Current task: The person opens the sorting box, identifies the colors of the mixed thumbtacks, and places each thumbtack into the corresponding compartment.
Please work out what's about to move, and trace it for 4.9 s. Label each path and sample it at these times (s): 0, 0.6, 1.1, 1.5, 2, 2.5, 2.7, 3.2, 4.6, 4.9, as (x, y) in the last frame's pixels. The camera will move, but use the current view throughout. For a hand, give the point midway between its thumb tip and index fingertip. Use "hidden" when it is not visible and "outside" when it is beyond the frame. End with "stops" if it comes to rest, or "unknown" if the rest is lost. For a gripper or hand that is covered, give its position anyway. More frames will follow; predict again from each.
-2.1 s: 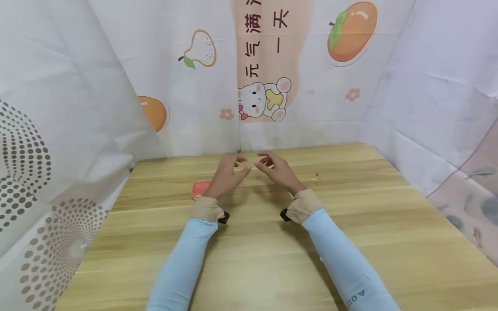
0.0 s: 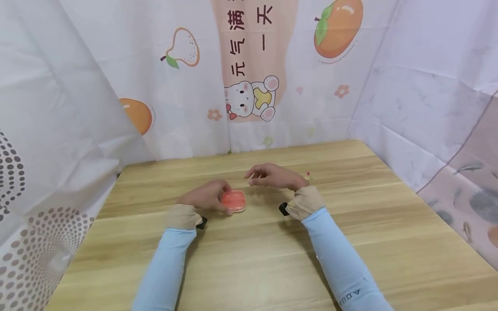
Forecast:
orange sorting box with clear lid: (233, 201) (246, 206) stops
left hand: (234, 204) (248, 211) (249, 210) (249, 209) (249, 212) (248, 212) (247, 212) (247, 212) (249, 216) (250, 217)
right hand: (251, 182) (254, 204) (256, 207) (256, 206) (261, 204) (261, 205) (261, 204) (260, 203) (259, 195) (259, 193)

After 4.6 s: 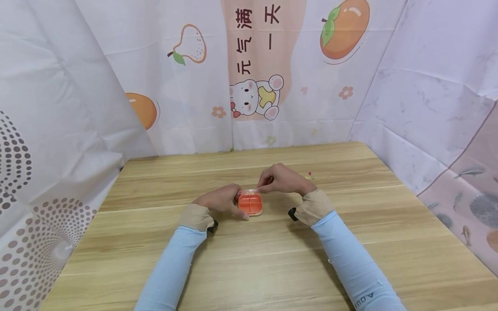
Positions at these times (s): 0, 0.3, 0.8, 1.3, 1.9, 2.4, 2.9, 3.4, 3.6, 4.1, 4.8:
right hand: (262, 193) (261, 191) (262, 185) (261, 182) (261, 180) (265, 180) (278, 182) (294, 178) (297, 178) (305, 175) (314, 177)

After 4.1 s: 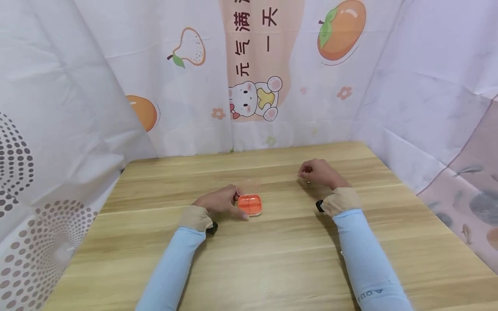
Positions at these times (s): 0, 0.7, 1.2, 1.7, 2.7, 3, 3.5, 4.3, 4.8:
yellow thumbtack: (306, 178) (306, 178) (306, 179) (307, 179) (305, 175) (313, 161) (311, 166) (301, 174) (296, 177)
right hand: (304, 176) (313, 177) (314, 178) (314, 178) (311, 172) (321, 163) (318, 164) (306, 171) (301, 175)

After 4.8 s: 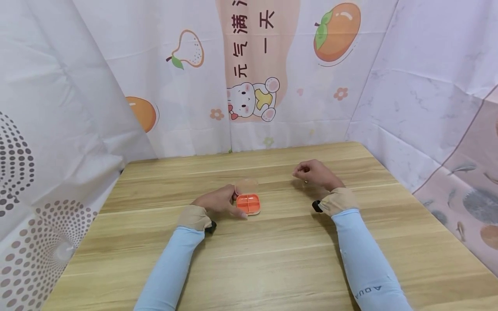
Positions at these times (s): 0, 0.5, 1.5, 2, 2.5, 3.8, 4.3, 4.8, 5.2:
yellow thumbtack: (293, 176) (288, 179) (280, 183) (274, 184) (271, 187) (260, 193) (256, 196) (249, 199) (244, 201)
right hand: (299, 175) (294, 178) (285, 183) (280, 185) (276, 186) (266, 193) (261, 197) (254, 200) (249, 202)

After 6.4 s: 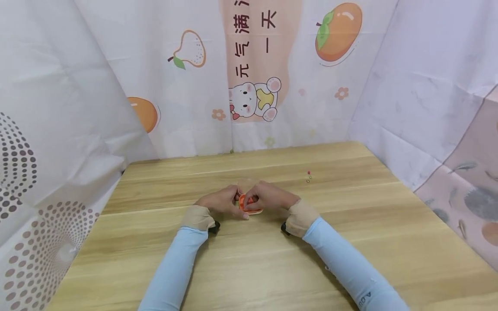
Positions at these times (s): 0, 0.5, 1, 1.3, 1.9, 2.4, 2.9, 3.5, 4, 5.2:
right hand: (248, 210) (248, 208) (250, 204) (252, 203) (262, 197) (276, 188) (287, 182) (298, 178) (308, 177) (314, 179)

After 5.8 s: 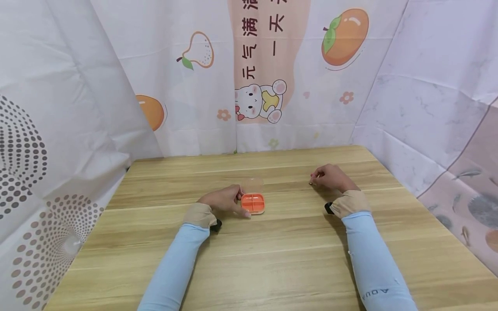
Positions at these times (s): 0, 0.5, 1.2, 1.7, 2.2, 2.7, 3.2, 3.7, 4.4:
black thumbtack: (310, 183) (310, 183) (310, 183) (313, 161) (308, 163) (304, 173) (299, 176) (297, 178) (295, 181)
right hand: (318, 181) (316, 183) (317, 183) (320, 163) (317, 166) (311, 171) (306, 175) (304, 176) (300, 179)

